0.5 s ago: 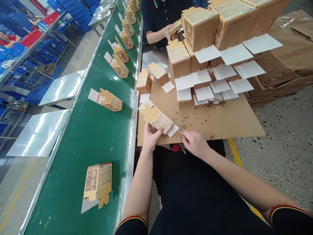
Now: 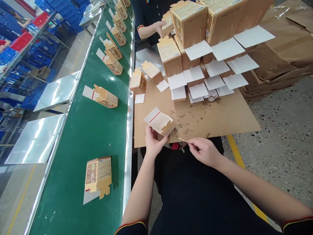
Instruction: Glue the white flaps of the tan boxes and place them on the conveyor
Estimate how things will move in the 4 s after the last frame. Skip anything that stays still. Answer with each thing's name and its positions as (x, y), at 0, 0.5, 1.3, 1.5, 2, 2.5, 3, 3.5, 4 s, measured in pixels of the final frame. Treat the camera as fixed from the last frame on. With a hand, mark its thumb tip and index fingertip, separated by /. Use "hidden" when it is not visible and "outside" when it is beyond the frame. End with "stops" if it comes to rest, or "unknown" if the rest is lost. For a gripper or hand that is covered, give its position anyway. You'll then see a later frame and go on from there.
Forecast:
thin glue applicator stick: (184, 140) (187, 144) (198, 130) (211, 127) (219, 95) (216, 97) (171, 129) (182, 135) (186, 137)
tan box with white flaps: (160, 122) (129, 124) (96, 114) stops
tan box with white flaps: (152, 72) (152, 72) (152, 72) (153, 75) (158, 99) (143, 118) (149, 118) (156, 120) (112, 134)
left hand: (170, 134)/(157, 124) (150, 128)/(134, 123) (168, 98)/(169, 88) (166, 101)/(168, 95) (156, 97)/(152, 97) (148, 121)/(144, 113) (158, 122)/(147, 117) (166, 128)/(150, 122) (131, 130)/(111, 132)
right hand: (191, 143)/(186, 148) (193, 147)/(190, 149) (205, 134)/(202, 137) (217, 131)/(212, 133) (219, 95)/(224, 101) (215, 102)/(215, 105) (175, 132)/(174, 136) (188, 138)/(186, 143) (192, 139)/(189, 142)

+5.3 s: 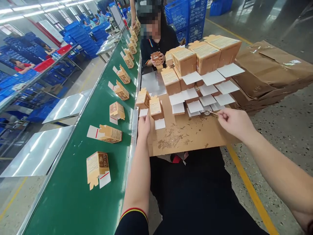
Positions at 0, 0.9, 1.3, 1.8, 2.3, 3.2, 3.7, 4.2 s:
thin glue applicator stick: (213, 113) (179, 139) (182, 146) (188, 148) (192, 144) (210, 113) (212, 113) (179, 143)
tan box with white flaps: (156, 108) (158, 124) (163, 127) (167, 130) (152, 125) (115, 112) stops
tan box with white flaps: (143, 99) (143, 99) (143, 99) (143, 99) (143, 99) (148, 115) (147, 120) (158, 125)
left hand: (149, 115)/(150, 118) (165, 131)/(158, 127) (174, 139)/(161, 130) (173, 141)/(162, 131) unknown
right hand: (214, 115)/(219, 120) (183, 142)/(181, 146) (188, 148)/(184, 152) (195, 150)/(192, 154) (199, 147)/(197, 150) (214, 116)/(215, 118) (215, 117)/(214, 119) (182, 146)/(180, 150)

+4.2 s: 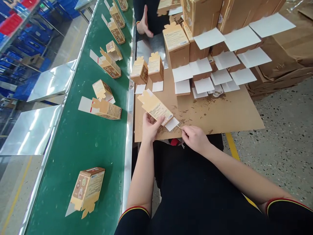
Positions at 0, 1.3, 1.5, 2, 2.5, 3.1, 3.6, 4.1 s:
thin glue applicator stick: (179, 127) (194, 130) (205, 120) (228, 104) (219, 93) (177, 130) (182, 138) (185, 133)
tan box with white flaps: (156, 108) (107, 55) stops
tan box with white flaps: (156, 67) (156, 67) (156, 67) (160, 88) (157, 98) (153, 113) (161, 119) (105, 132)
left hand: (163, 116)/(154, 111) (111, 128)/(81, 130) (131, 114)/(118, 106) (166, 110)/(166, 113) unknown
right hand: (183, 131)/(180, 135) (201, 133)/(198, 135) (209, 124)/(207, 126) (231, 108)/(228, 111) (218, 90)/(224, 97) (181, 133)/(178, 137) (188, 141)/(183, 145) (192, 135)/(189, 139)

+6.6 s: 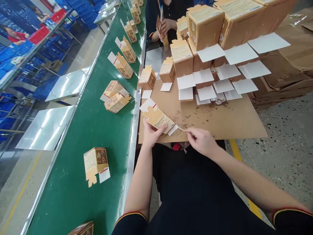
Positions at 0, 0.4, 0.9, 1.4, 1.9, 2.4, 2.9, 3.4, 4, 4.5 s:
thin glue applicator stick: (182, 129) (176, 137) (189, 141) (200, 135) (206, 121) (222, 101) (180, 132) (176, 140) (184, 147) (200, 137)
tan box with white flaps: (158, 118) (165, 118) (155, 119) (116, 88) stops
tan box with white flaps: (147, 78) (147, 78) (147, 78) (147, 78) (148, 82) (156, 103) (157, 113) (161, 119) (119, 125) (95, 120)
left hand: (166, 125)/(154, 113) (173, 128)/(160, 117) (161, 126)/(146, 118) (123, 120)/(98, 117) (157, 106)/(157, 104) (155, 101)/(154, 103) (164, 121)/(155, 115) (172, 130)/(160, 120) (140, 125)/(126, 122) (127, 127)/(111, 125)
right hand: (191, 132)/(187, 134) (183, 140)/(180, 144) (196, 144)/(193, 149) (205, 137)/(202, 140) (211, 126)/(208, 128) (220, 100)/(227, 103) (186, 135)/(183, 138) (183, 143)/(179, 148) (191, 149)/(187, 153) (206, 142)/(202, 144)

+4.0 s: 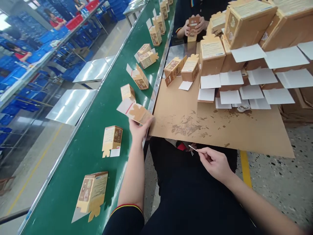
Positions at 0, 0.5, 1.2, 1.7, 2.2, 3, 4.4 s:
thin glue applicator stick: (193, 148) (212, 142) (242, 143) (243, 142) (241, 141) (244, 144) (242, 109)
tan box with white flaps: (138, 113) (123, 103) (123, 103) (133, 95) (142, 93) (130, 98) (146, 68)
tan box with white flaps: (190, 68) (190, 68) (190, 68) (190, 68) (190, 68) (190, 68) (168, 107)
left hand: (153, 118)/(139, 113) (140, 118)/(127, 113) (150, 97)/(152, 94) (134, 98)/(118, 84) (151, 100)/(139, 91) (142, 102)/(125, 98) (162, 112)/(168, 104)
right hand: (199, 152)/(195, 155) (218, 148)/(213, 149) (246, 149)/(243, 149) (248, 149)/(244, 148) (247, 149)/(243, 147) (248, 150)/(245, 149) (242, 109)/(248, 114)

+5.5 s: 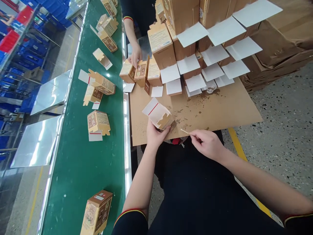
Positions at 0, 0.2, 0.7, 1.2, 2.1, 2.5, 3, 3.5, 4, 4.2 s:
thin glue applicator stick: (186, 132) (183, 136) (190, 127) (185, 124) (207, 112) (212, 88) (177, 122) (172, 129) (181, 134) (187, 132)
tan box with white flaps: (159, 114) (160, 113) (97, 145) (98, 134) (85, 101) stops
tan box with white flaps: (128, 72) (128, 72) (128, 72) (128, 72) (130, 82) (116, 122) (145, 112) (153, 114) (158, 115) (108, 145)
left hand: (170, 125)/(159, 115) (171, 125)/(161, 114) (118, 138)/(101, 141) (118, 133)/(100, 133) (137, 89)/(130, 88) (135, 125)/(130, 116) (158, 119)/(148, 113) (166, 123)/(152, 115) (170, 125)/(159, 116) (138, 139)/(121, 136)
right hand: (194, 135)/(190, 140) (192, 138)/(189, 144) (197, 130)/(195, 133) (192, 127)/(190, 130) (214, 117)/(210, 122) (210, 85)/(219, 92) (184, 125)/(181, 128) (179, 132)/(177, 138) (190, 136)/(187, 141) (192, 134)/(190, 136)

